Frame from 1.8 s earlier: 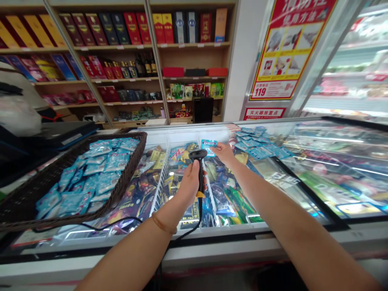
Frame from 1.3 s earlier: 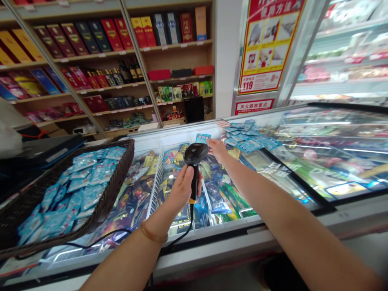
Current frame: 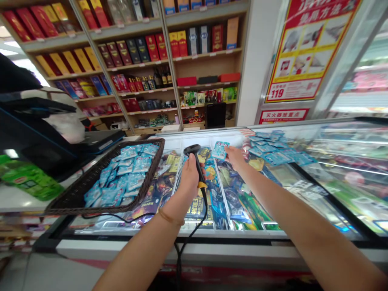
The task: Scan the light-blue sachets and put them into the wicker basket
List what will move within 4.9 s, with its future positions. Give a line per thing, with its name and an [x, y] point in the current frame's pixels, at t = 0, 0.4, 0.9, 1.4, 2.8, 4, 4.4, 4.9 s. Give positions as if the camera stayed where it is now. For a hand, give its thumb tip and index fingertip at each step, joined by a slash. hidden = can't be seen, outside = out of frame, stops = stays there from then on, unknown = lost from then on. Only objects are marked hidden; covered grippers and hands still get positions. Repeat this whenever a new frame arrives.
black and yellow barcode scanner: [196, 160] [131, 155] [118, 164] [195, 157] [215, 167] [240, 170] [224, 162] [132, 159]
light-blue sachet: [220, 150] [161, 143] hidden hidden hidden hidden hidden hidden
light-blue sachet: hidden hidden hidden hidden hidden [246, 140] [242, 147] [173, 144]
left hand: [192, 150]/[199, 162] [117, 148]/[132, 152] [110, 156]/[122, 160] [189, 151]/[199, 157] [215, 160]/[218, 171] [246, 174]/[240, 182] [224, 161]/[225, 170] [122, 150]/[137, 156]
right hand: [223, 147]/[222, 149] [166, 139]/[165, 138] [143, 142]/[143, 137] [233, 150]/[229, 146] unknown

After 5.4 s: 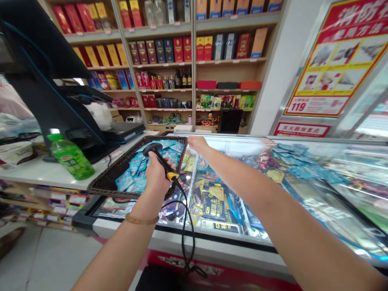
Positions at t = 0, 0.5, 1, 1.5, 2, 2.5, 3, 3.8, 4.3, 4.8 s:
black and yellow barcode scanner: [159, 157] [233, 159] [241, 169] [242, 170] [259, 173] [276, 179] [279, 179] [251, 168] [157, 152] [152, 156]
light-blue sachet: hidden hidden hidden [266, 170] [274, 158] [277, 150] [276, 150] [264, 159] hidden hidden
left hand: [151, 150]/[163, 156] [227, 152]/[236, 161] [241, 161]/[244, 172] [241, 163]/[244, 173] [264, 169]/[259, 178] [282, 180]/[273, 190] [286, 182]/[273, 190] [256, 164]/[251, 175] [148, 144]/[160, 152] [142, 149]/[156, 155]

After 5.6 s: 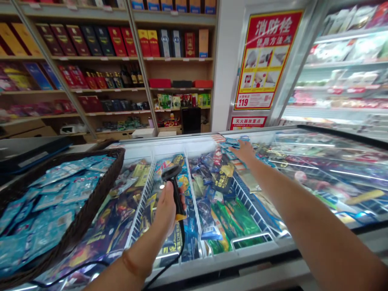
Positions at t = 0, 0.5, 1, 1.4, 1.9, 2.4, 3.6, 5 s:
black and yellow barcode scanner: [173, 184] [178, 186] [181, 184] [182, 183] [181, 184] [181, 184] [187, 183] [47, 183]
light-blue sachet: hidden hidden hidden hidden [225, 167] [217, 160] [195, 154] hidden
left hand: [174, 178]/[180, 187] [174, 187]/[183, 192] [178, 184]/[185, 193] [183, 185]/[187, 193] [180, 184]/[186, 190] [180, 183]/[185, 190] [186, 187]/[188, 193] [29, 174]/[57, 179]

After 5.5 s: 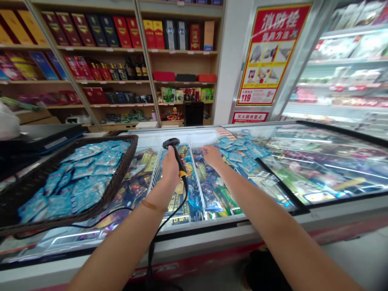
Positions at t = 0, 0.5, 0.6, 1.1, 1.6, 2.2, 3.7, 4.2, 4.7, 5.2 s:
black and yellow barcode scanner: [142, 158] [182, 161] [182, 161] [191, 161] [207, 163] [208, 164] [108, 160] [179, 158] [183, 162] [184, 162]
light-blue sachet: hidden hidden hidden [234, 146] [216, 139] [216, 138] hidden hidden hidden hidden
right hand: [204, 153]/[199, 152] [228, 156]/[237, 153] [228, 158]/[238, 153] [234, 145]/[233, 142] [218, 135]/[220, 140] [216, 135]/[218, 140] [152, 149]/[149, 150] [214, 157]/[218, 153] [213, 156]/[217, 153] [215, 158]/[219, 155]

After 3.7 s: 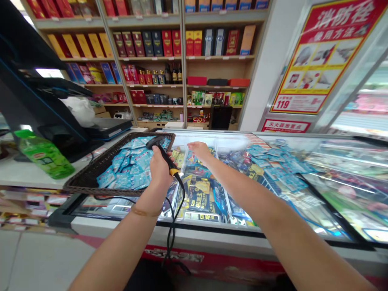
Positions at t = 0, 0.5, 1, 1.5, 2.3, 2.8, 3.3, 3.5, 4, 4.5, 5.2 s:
black and yellow barcode scanner: [161, 150] [216, 158] [220, 162] [221, 163] [222, 163] [228, 165] [239, 165] [248, 168] [250, 169] [213, 153] [144, 153]
light-blue sachet: hidden hidden hidden hidden [244, 157] [248, 152] [252, 146] [252, 144] [252, 144] [228, 149] hidden
left hand: [154, 145]/[167, 151] [216, 151]/[219, 162] [221, 154]/[222, 165] [221, 156]/[222, 165] [222, 157]/[224, 166] [231, 158]/[228, 170] [243, 165]/[239, 174] [252, 170]/[246, 179] [253, 172]/[248, 181] [213, 146]/[215, 158] [135, 145]/[149, 153]
right hand: [189, 146]/[187, 146] [245, 163]/[249, 159] [244, 161]/[249, 159] [247, 164]/[251, 162] [243, 160]/[248, 159] unknown

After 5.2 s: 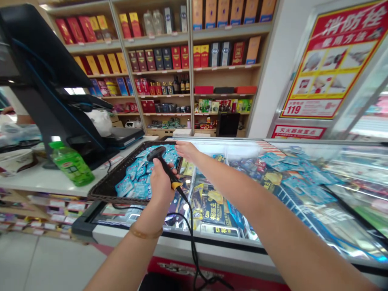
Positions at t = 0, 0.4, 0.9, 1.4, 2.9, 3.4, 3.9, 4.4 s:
black and yellow barcode scanner: [162, 162] [215, 160] [235, 171] [237, 173] [267, 181] [268, 182] [210, 158] [156, 160]
light-blue sachet: hidden hidden hidden [256, 174] hidden [267, 155] [227, 151] hidden
left hand: [155, 155]/[167, 163] [213, 153]/[219, 163] [235, 165]/[236, 176] [238, 166]/[238, 179] [274, 183]/[263, 191] [275, 185]/[264, 193] [208, 150]/[214, 161] [150, 154]/[162, 160]
right hand: [172, 147]/[174, 143] [233, 160]/[227, 157] [264, 171]/[272, 168] [257, 169]/[266, 170] unknown

